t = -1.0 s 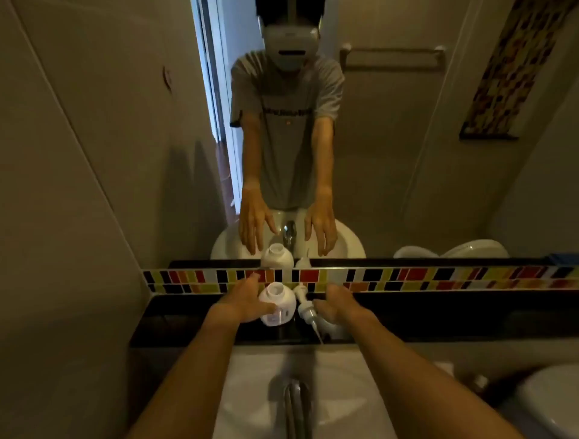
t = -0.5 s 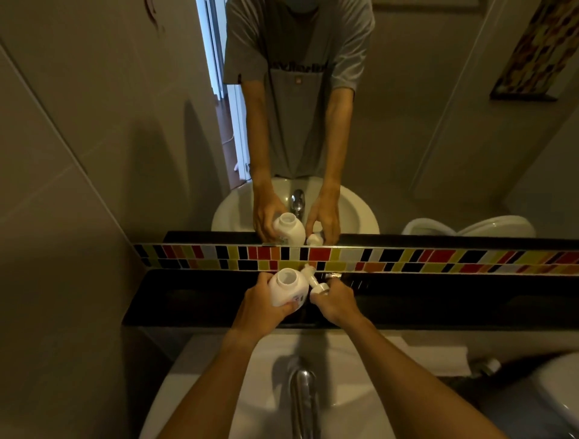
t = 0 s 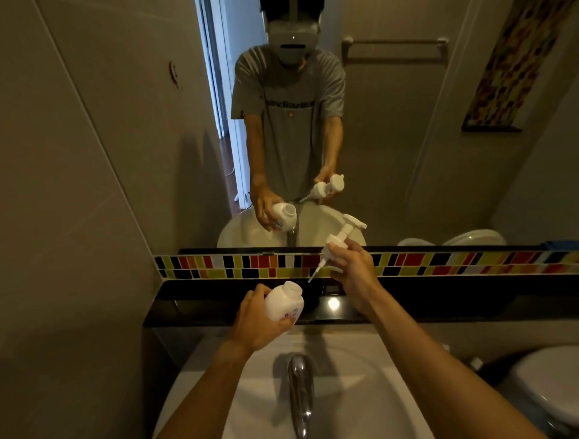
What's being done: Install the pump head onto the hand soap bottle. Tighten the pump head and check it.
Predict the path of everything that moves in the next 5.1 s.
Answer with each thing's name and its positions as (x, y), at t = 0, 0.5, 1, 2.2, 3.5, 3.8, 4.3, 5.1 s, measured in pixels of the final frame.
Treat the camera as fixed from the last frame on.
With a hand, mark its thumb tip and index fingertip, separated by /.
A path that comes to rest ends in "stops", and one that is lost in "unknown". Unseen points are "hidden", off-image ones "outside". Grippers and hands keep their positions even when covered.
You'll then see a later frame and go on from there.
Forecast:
white hand soap bottle: (283, 304) (304, 310) (310, 304) (308, 284) (316, 279) (314, 281) (314, 282) (321, 279)
white soap pump head: (339, 239) (327, 263) (336, 267) (338, 252) (322, 231) (322, 230) (323, 231) (329, 230)
left hand: (293, 321)/(275, 295) (322, 324)/(297, 296) (336, 320)/(301, 285) (316, 275)/(302, 262) (325, 266)/(310, 248) (319, 268)/(316, 258) (321, 269)/(311, 256) (337, 272)/(310, 248)
right hand: (327, 247)/(330, 238) (310, 277)/(316, 263) (309, 278)/(314, 273) (334, 249)/(325, 251) (312, 241)/(311, 239) (316, 236)/(305, 240) (341, 233)/(318, 225) (344, 202)/(326, 205)

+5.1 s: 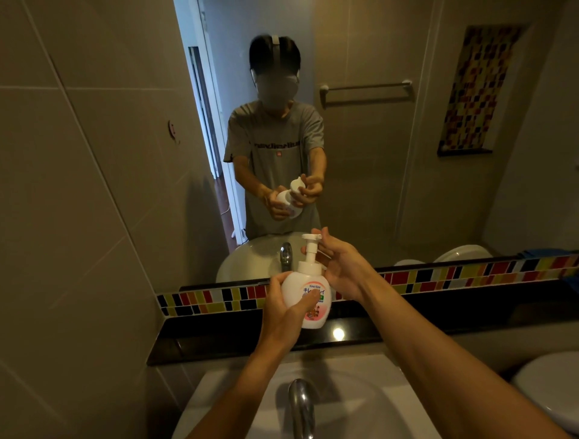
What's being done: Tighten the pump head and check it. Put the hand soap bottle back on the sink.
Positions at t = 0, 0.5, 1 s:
left hand: (320, 292)/(297, 273) (301, 288)/(301, 280) (299, 291)/(300, 285)
right hand: (321, 230)/(307, 234) (313, 235)/(299, 240) (307, 239)/(296, 243)

